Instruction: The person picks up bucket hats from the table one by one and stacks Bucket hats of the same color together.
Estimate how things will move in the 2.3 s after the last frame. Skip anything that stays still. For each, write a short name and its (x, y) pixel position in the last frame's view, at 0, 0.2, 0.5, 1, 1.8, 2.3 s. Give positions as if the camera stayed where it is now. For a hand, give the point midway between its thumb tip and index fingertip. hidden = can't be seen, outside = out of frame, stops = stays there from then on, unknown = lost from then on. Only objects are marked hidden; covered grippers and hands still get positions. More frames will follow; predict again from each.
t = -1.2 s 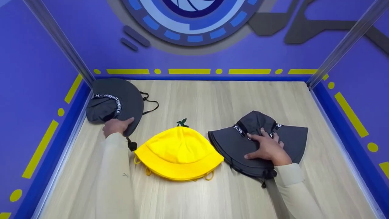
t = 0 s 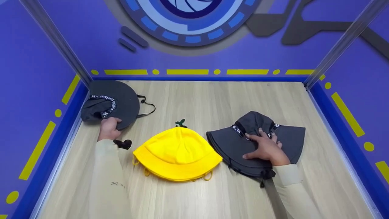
dark gray bucket hat with lettered band: (111, 105) (109, 105) (107, 103) (127, 79) (192, 70) (237, 111)
left hand: (119, 121) (116, 121) (116, 117) (120, 118) (148, 105) (167, 124)
right hand: (247, 147) (247, 147) (247, 147) (247, 147) (247, 147) (255, 135)

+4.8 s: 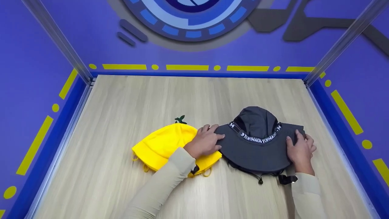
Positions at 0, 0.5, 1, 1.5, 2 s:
dark gray bucket hat with lettered band: (259, 139) (257, 138) (255, 137) (246, 126) hidden
stack of yellow bucket hats: (172, 147) (172, 147) (167, 140) (163, 134) (159, 129)
stack of dark gray bucket hats: hidden hidden (252, 166) (242, 154) hidden
left hand: (225, 143) (209, 143) unknown
right hand: (295, 135) (258, 138) (243, 145) (234, 133) unknown

